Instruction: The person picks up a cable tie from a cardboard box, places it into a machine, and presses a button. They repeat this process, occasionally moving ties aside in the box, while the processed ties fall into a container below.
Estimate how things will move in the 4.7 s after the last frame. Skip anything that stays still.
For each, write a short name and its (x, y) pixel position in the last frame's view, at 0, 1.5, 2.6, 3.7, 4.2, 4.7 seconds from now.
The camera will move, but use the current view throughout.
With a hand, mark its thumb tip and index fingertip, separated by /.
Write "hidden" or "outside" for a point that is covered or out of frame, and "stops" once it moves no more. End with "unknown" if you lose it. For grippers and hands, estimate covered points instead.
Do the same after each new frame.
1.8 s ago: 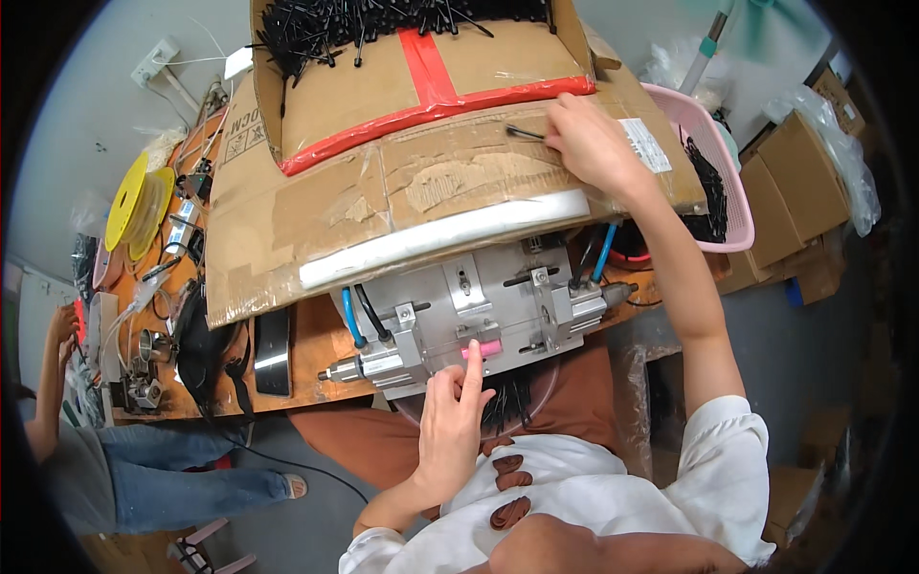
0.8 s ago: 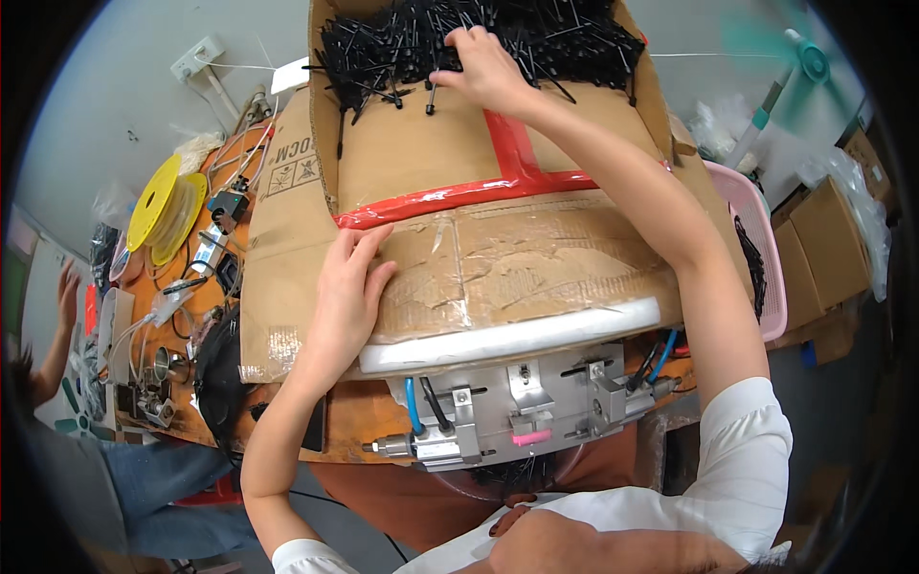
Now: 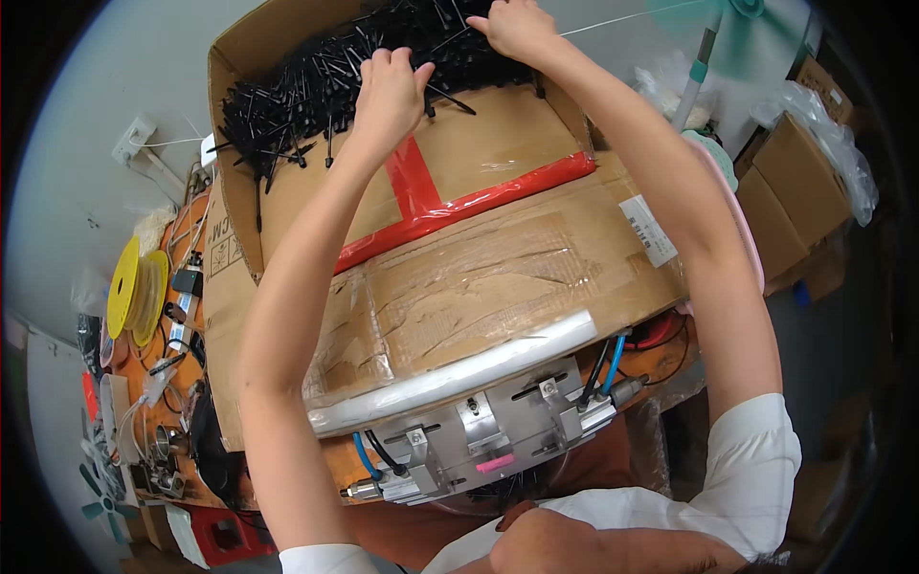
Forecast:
bunch of black cable ties: (459, 50) (453, 73) (411, 201) (419, 245) (438, 216) (413, 224)
left hand: (427, 68)/(409, 55) (433, 51)/(423, 40) (392, 204)/(358, 174) (333, 266)/(333, 214) (449, 200)/(449, 150) (383, 339)/(382, 328)
right hand: (473, 20)/(501, 15) (453, 47)/(481, 50) (415, 166)/(447, 150) (528, 188)/(495, 173) unknown

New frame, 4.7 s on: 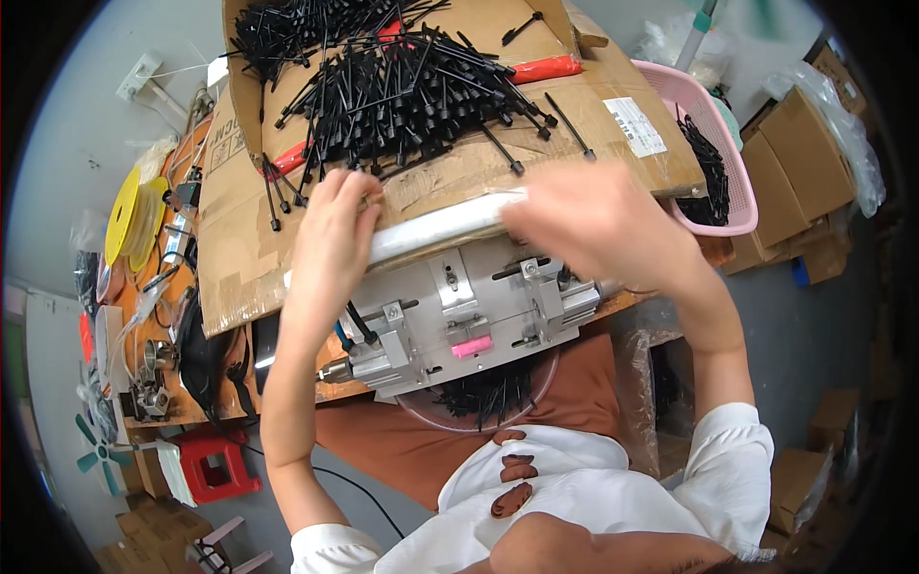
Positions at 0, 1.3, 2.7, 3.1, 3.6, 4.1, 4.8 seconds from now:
black cable tie: hidden (336, 210) (392, 229) (367, 238) (482, 339) (505, 381) (473, 341)
short black cable tie piece: (521, 27) (521, 27) (498, 39) (518, 34) (490, 292) (507, 348) hidden
left hand: (369, 204)/(369, 193) (323, 217)/(322, 201) (364, 246)/(364, 233) (365, 284)/(365, 242) (491, 377)/(490, 344) (505, 424)/(512, 383) (488, 385)/(476, 339)
right hand: (524, 234)/(516, 219) (504, 165)/(502, 153) (488, 21)/(495, 26) (520, 10)/outside (495, 268)/(491, 265) (501, 326)/(505, 326) (578, 300)/(561, 289)

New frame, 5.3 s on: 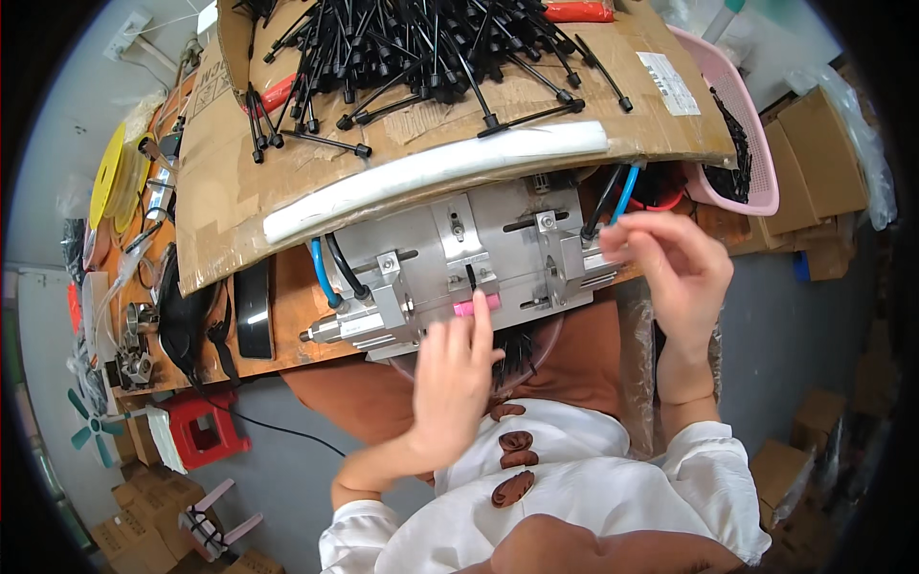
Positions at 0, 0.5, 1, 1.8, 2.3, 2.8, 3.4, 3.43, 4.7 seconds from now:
black cable tie: (379, 93) (364, 85) (370, 258) hidden hidden hidden hidden hidden hidden
black cable tie: (531, 118) (529, 104) (640, 58) (551, 294) (476, 302) (482, 320) hidden hidden hidden
black cable tie: hidden hidden hidden hidden (439, 91) (454, 298) (479, 297) (477, 295) hidden
black cable tie: hidden hidden hidden hidden hidden (514, 71) (556, 304) (539, 298) (475, 308)
left hand: (463, 342)/(469, 282) (337, 113)/(342, 90) (404, 310)/(378, 259) (478, 311)/(482, 250) (430, 109)/(426, 75) (475, 356)/(462, 301) (482, 346)/(475, 291) (477, 342)/(472, 287) (346, 313)/(328, 235)
right hand: (624, 230)/(618, 214) (558, 100)/(547, 84) (633, 76)/(634, 40) (545, 341)/(553, 296) (487, 355)/(472, 304) (543, 66)/(523, 28) (548, 335)/(552, 294) (535, 345)/(539, 299) (453, 54)/(444, 46)

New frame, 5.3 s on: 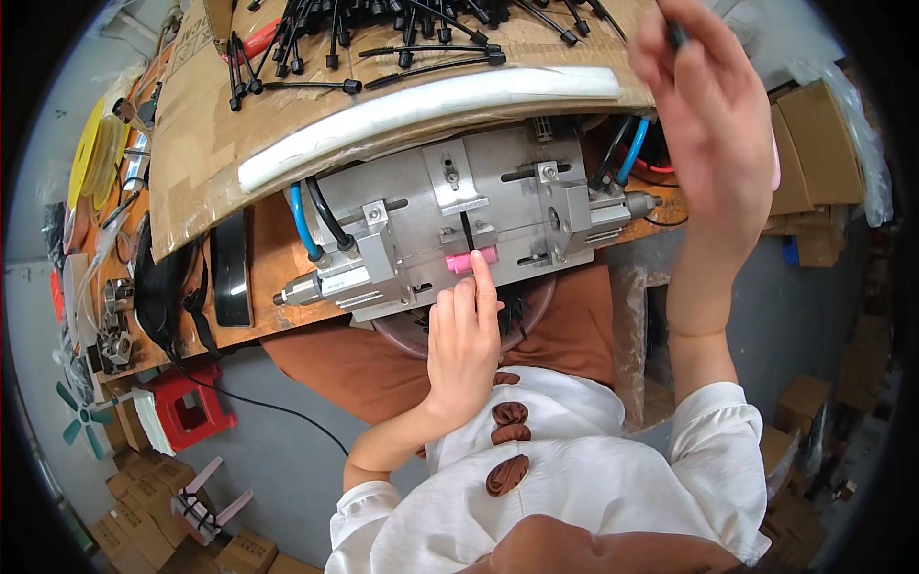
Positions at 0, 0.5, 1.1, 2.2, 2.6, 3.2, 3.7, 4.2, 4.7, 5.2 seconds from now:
black cable tie: (672, 29) (471, 261) (476, 278) hidden hidden hidden hidden hidden hidden hidden
black cable tie: (312, 85) (326, 86) (419, 252) hidden hidden hidden hidden hidden hidden hidden
black cable tie: (435, 67) (435, 67) (431, 69) (476, 261) hidden hidden hidden hidden hidden hidden
black cable tie: hidden hidden hidden (318, 99) (471, 253) hidden hidden hidden hidden hidden
black cable tie: hidden hidden hidden outside (673, 35) (473, 263) (472, 256) (473, 258) (473, 258) hidden
black cable tie: hidden hidden hidden hidden hidden hidden hidden (286, 45) (272, 74) (310, 276)
black cable tie: (431, 49) (431, 49) (431, 49) (431, 49) (431, 49) (431, 49) (431, 49) (448, 46) (588, 7) (645, 63)
left hand: (487, 304)/(476, 250) (352, 96)/(330, 68) (442, 318)/(433, 263) (323, 139)/(324, 79) (471, 323)/(475, 259) (258, 94)/(255, 69) (260, 76)/(247, 63) (267, 81)/(258, 66) (237, 130)/(234, 102) (384, 287)/(363, 292)
right hand: (680, 49)/(656, 21) (490, 316)/(481, 266) (518, 78)/(503, 55) (543, 18)/(541, 15) (686, 88)/(675, 57) (485, 320)/(483, 266) (494, 297)/(475, 252) (520, 29)/(511, 4) (587, 34)/(579, 4) (611, 117)/(614, 84)

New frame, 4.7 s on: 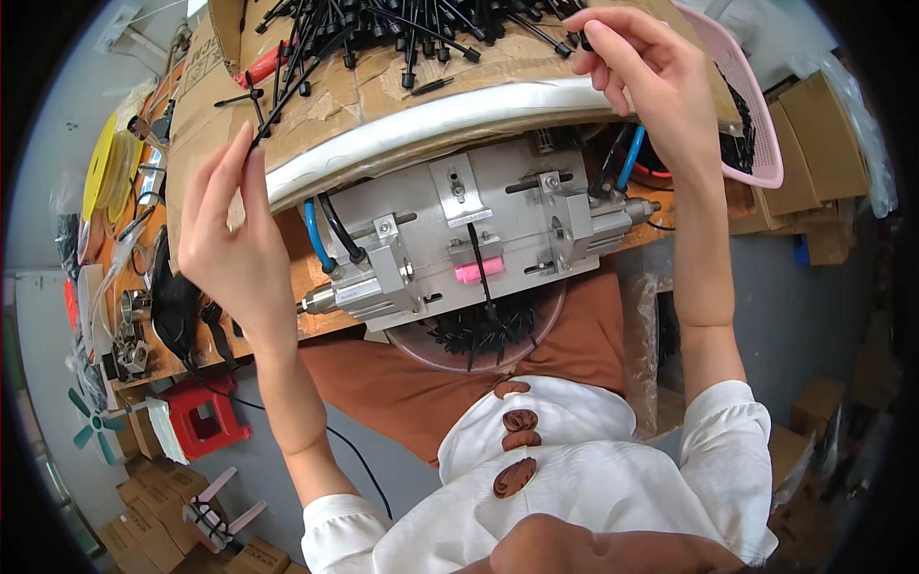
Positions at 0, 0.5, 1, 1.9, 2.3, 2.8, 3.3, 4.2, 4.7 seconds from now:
black cable tie: (284, 98) (326, 288) (480, 262) hidden hidden hidden hidden hidden hidden
black cable tie: (577, 22) (629, 74) (661, 108) (483, 268) (480, 271) (482, 280) hidden hidden hidden
black cable tie: (238, 99) (238, 99) (238, 99) (245, 81) (237, 93) (394, 230) (475, 265) hidden hidden
black cable tie: hidden hidden hidden hidden hidden (261, 125) (261, 125) (443, 265) (481, 265)
black cable tie: hidden hidden hidden hidden hidden hidden hidden (546, 35) (660, 80)
left hand: (254, 150)/(249, 123) (396, 298)/(376, 302) (493, 317)/(484, 263) (255, 78)/(240, 68) (266, 99)/(258, 96) (411, 292)/(394, 231) (480, 323)/(481, 267) (438, 332)/(438, 265) (493, 320)/(487, 268)
right hand: (580, 48)/(570, 18) (604, 128)/(606, 96) (634, 169)/(645, 133) (494, 323)/(483, 268) (498, 321)/(477, 267) (482, 7)/outside (584, 215)/(591, 176) (574, 65)/(576, 33) (664, 95)/(644, 67)

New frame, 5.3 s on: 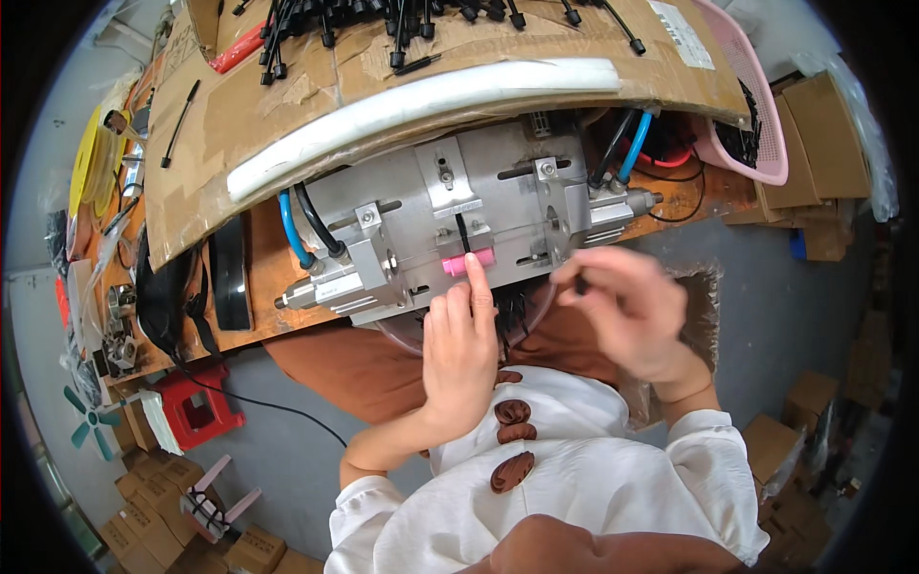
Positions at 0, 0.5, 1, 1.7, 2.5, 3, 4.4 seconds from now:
black cable tie: (574, 258) (472, 257) hidden hidden hidden hidden hidden
black cable tie: (181, 123) (191, 109) (429, 251) (477, 255) hidden hidden hidden
black cable tie: hidden hidden hidden hidden (293, 82) (472, 255) hidden
left hand: (480, 311)/(471, 253) (181, 149)/(189, 122) (442, 319)/(428, 261) (355, 181)/(359, 118) (264, 153)/(249, 121) (482, 314)/(475, 258) outside
right hand: (570, 291)/(572, 252) (488, 310)/(470, 262) outside (528, 15)/(545, 7) outside outside (419, 50)/(404, 40)

